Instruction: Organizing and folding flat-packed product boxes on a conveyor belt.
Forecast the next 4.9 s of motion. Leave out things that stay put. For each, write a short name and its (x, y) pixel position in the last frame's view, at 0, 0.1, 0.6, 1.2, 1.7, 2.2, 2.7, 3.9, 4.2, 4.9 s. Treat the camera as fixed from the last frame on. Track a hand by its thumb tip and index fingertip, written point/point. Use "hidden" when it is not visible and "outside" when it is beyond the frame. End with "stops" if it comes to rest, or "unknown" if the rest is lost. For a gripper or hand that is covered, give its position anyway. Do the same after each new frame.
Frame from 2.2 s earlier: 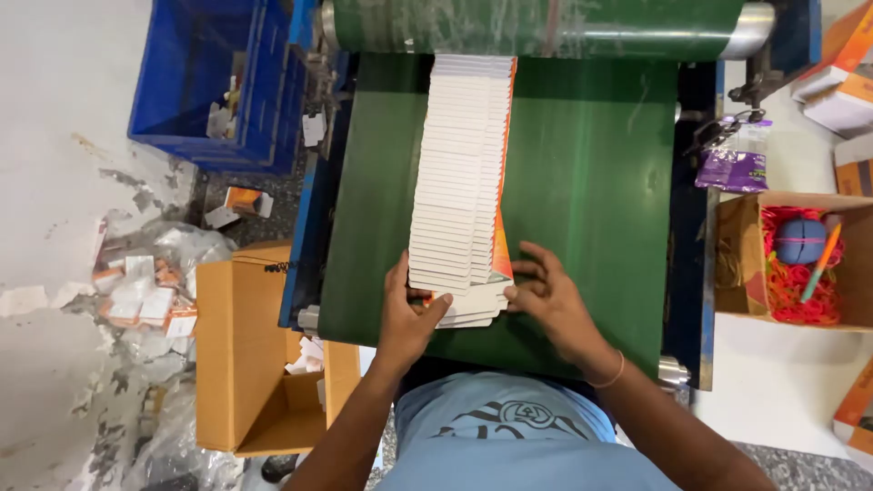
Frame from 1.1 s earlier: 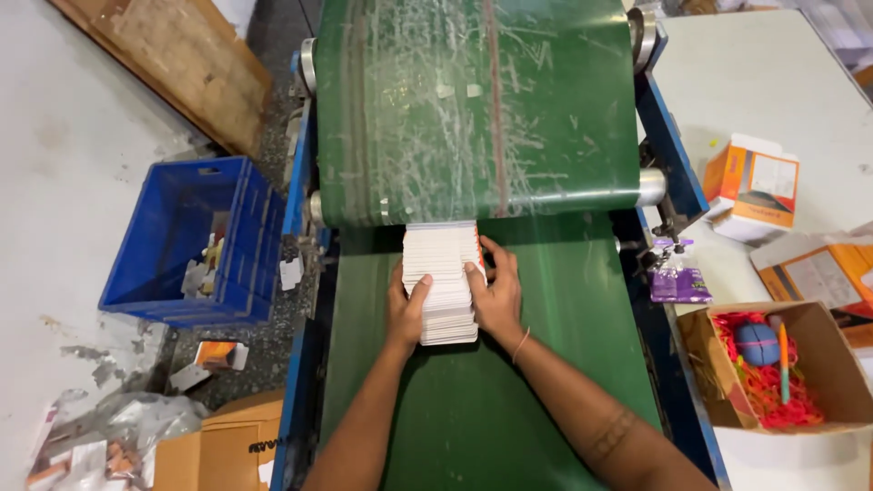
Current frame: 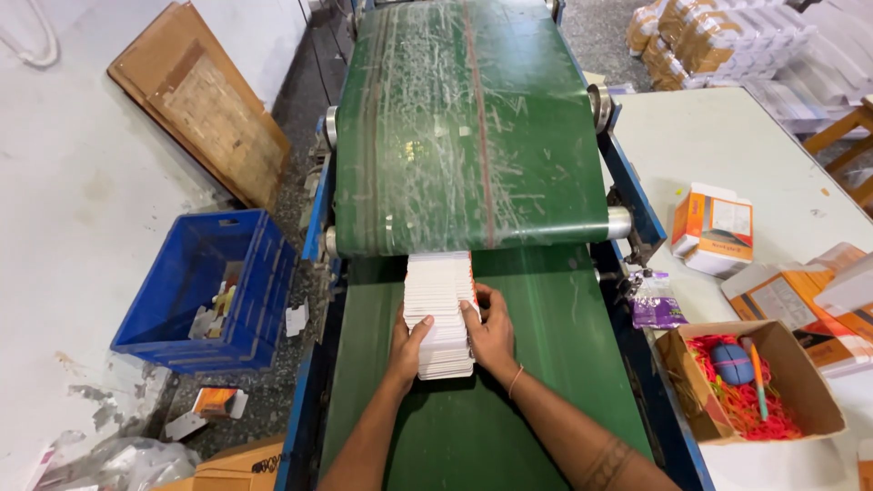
stack of orange and white flat cartons: (441, 318) (440, 318) (441, 323) (440, 331) (439, 331) (435, 322) (436, 323) (435, 328) (434, 330) (435, 343)
left hand: (429, 318)/(422, 295) (429, 319)/(420, 296) (422, 318)/(415, 299) (419, 329)/(414, 309) (412, 324)/(411, 307) (416, 320)/(409, 290) (419, 326)/(409, 292) (421, 338)/(409, 301) (421, 343)/(408, 304) (422, 360)/(406, 319)
right hand: (463, 302)/(475, 288) (463, 303)/(476, 289) (463, 309)/(475, 296) (461, 319)/(476, 305) (459, 320)/(473, 304) (455, 314)/(469, 296) (455, 314)/(470, 298) (455, 324)/(471, 307) (455, 328)/(470, 311) (456, 343)/(472, 323)

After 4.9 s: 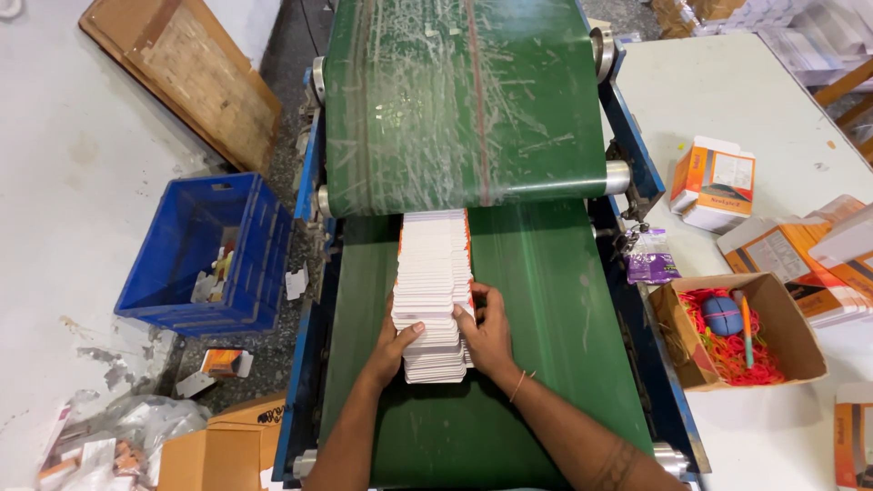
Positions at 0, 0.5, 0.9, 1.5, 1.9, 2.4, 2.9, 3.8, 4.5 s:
stack of orange and white flat cartons: (434, 308) (433, 314) (431, 326) (430, 342) (471, 421) (534, 262) (551, 251) (550, 239) (703, 398)
left hand: (421, 326)/(404, 285) (419, 333)/(404, 291) (420, 343)/(399, 295) (414, 353)/(400, 305) (426, 487)/(436, 394) (542, 355)/(533, 263) (550, 319)/(536, 230) (556, 315)/(517, 240) (661, 333)/(663, 334)
right hand: (455, 308)/(471, 288) (455, 315)/(470, 295) (454, 323)/(467, 301) (434, 326)/(442, 285) (482, 468)/(503, 409) (557, 324)/(571, 241) (553, 314)/(575, 234) (534, 252)/(584, 220) (728, 431)/(699, 394)

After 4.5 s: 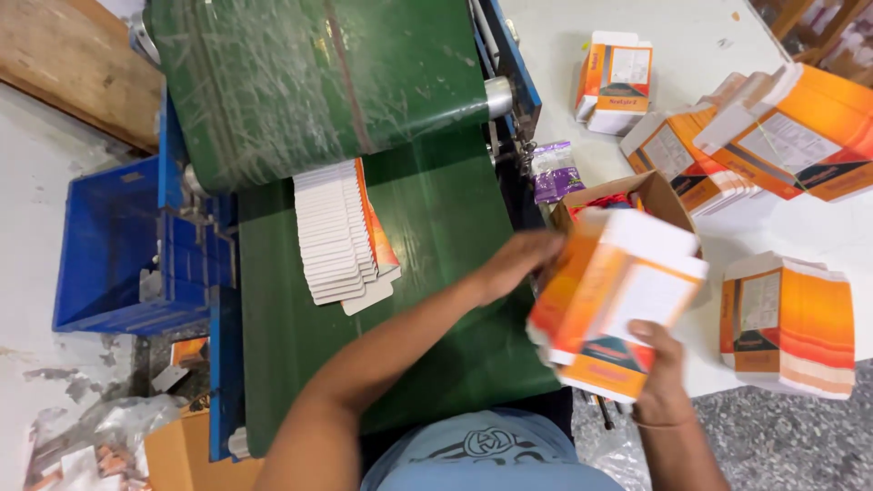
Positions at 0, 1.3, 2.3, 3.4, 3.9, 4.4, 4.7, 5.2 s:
stack of orange and white flat cartons: (617, 303) (519, 336) (491, 344) (484, 360) (483, 361) (486, 363) (491, 361) (475, 352)
left hand: (563, 251)/(573, 249) (498, 350)/(497, 319) (456, 348)/(454, 337) (455, 359)/(454, 349) (456, 352)/(450, 345) (455, 363)/(455, 356) (428, 317)/(445, 320) (423, 346)/(451, 303)
right hand: (637, 330)/(616, 298) (552, 342)/(504, 319) (524, 352)/(487, 331) (516, 364)/(481, 342) (516, 362)/(477, 348) (520, 363)/(479, 349) (537, 363)/(490, 339) (489, 378)/(472, 300)

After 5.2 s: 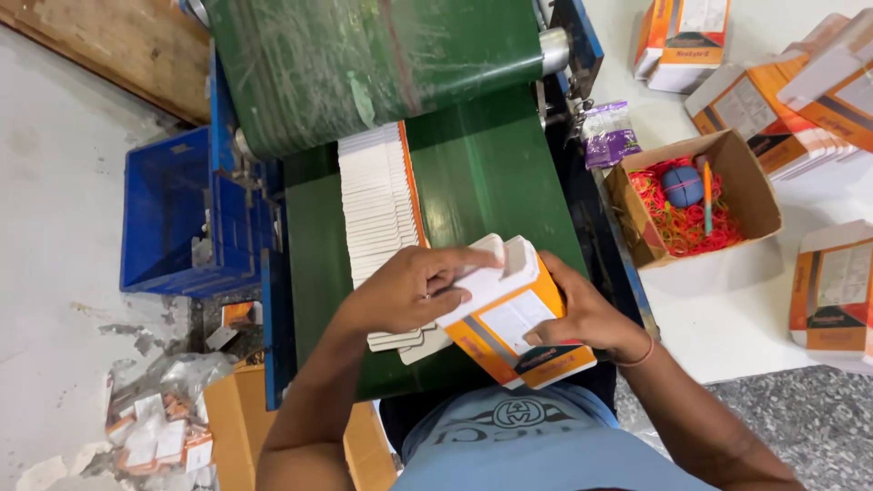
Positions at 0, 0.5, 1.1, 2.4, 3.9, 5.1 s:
stack of orange and white flat cartons: (516, 314) (543, 238) outside outside hidden hidden
stack of orange and white flat cartons: (385, 232) (385, 232) (385, 232) (385, 232) (327, 215) (340, 256)
left hand: (464, 304)/(495, 262) (504, 316)/(492, 301) (496, 322)/(499, 312) (508, 322)/(513, 314) (346, 219)/(320, 194) (362, 272)/(334, 236)
right hand: (528, 340)/(514, 261) (567, 243)/(536, 230) outside outside (344, 204)/(339, 163) (370, 255)/(355, 218)

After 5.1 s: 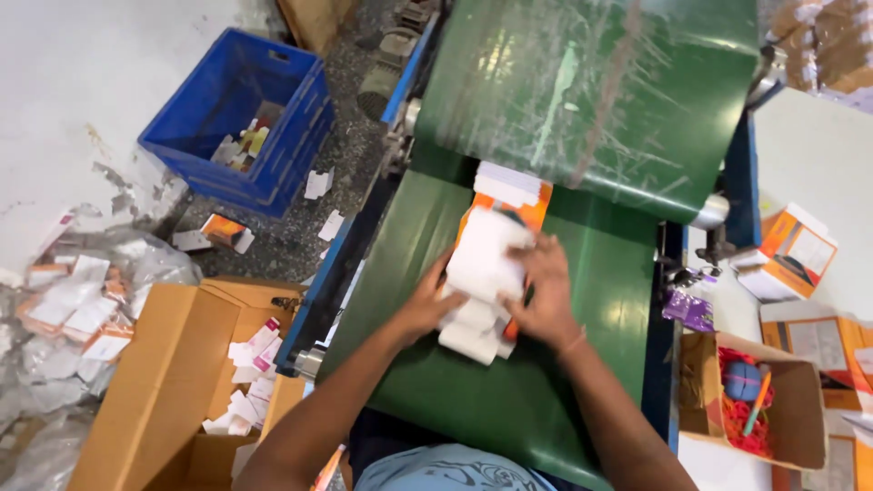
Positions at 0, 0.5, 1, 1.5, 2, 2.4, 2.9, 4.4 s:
stack of orange and white flat cartons: (486, 280) (640, 311) (684, 290) (679, 282) (658, 282) (628, 295) (626, 304) (607, 366)
left hand: (467, 298)/(456, 249) (583, 359)/(615, 298) (624, 353)/(656, 247) (616, 334)/(653, 246) (611, 361)/(613, 257) (569, 286)/(554, 249) (605, 271)/(610, 235) (563, 354)/(561, 344)
right hand: (499, 293)/(510, 255) (608, 357)/(683, 293) (644, 348)/(688, 277) (640, 336)/(687, 269) (629, 281)/(694, 267) (647, 310)/(682, 278) (606, 305)/(596, 271) (612, 380)/(577, 338)

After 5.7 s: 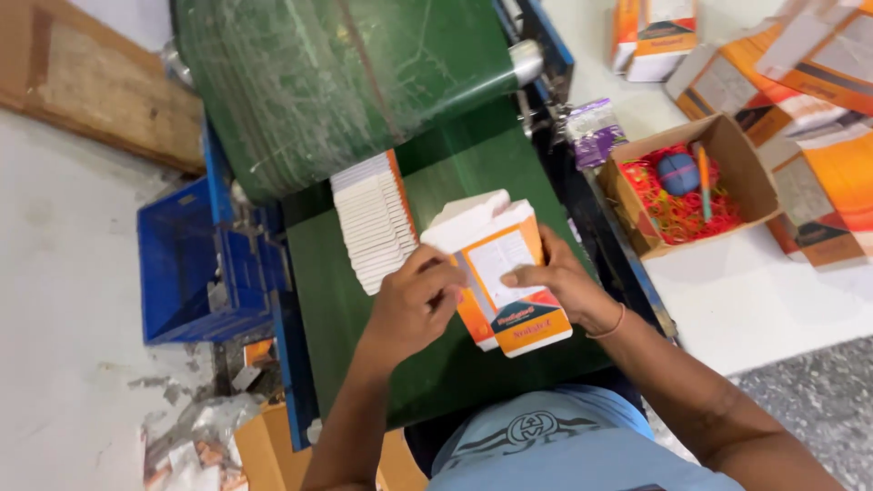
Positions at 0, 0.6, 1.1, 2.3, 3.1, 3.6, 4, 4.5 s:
stack of orange and white flat cartons: (498, 273) (552, 203) (453, 205) (673, 176) (801, 243) (824, 260) stops
left hand: (458, 289)/(462, 281) (455, 308)/(449, 287) (490, 293)/(454, 222) (502, 249)/(474, 202) (513, 260)/(506, 227) (499, 263)/(495, 247) (370, 322)/(361, 315) (388, 305)/(343, 289)
right hand: (509, 282)/(506, 238) (565, 205)/(548, 183) (477, 300)/(482, 210) (697, 225)/(778, 137) (806, 265)/outside (558, 272)/(566, 247) (636, 192)/(654, 178) (587, 209)/(603, 194)

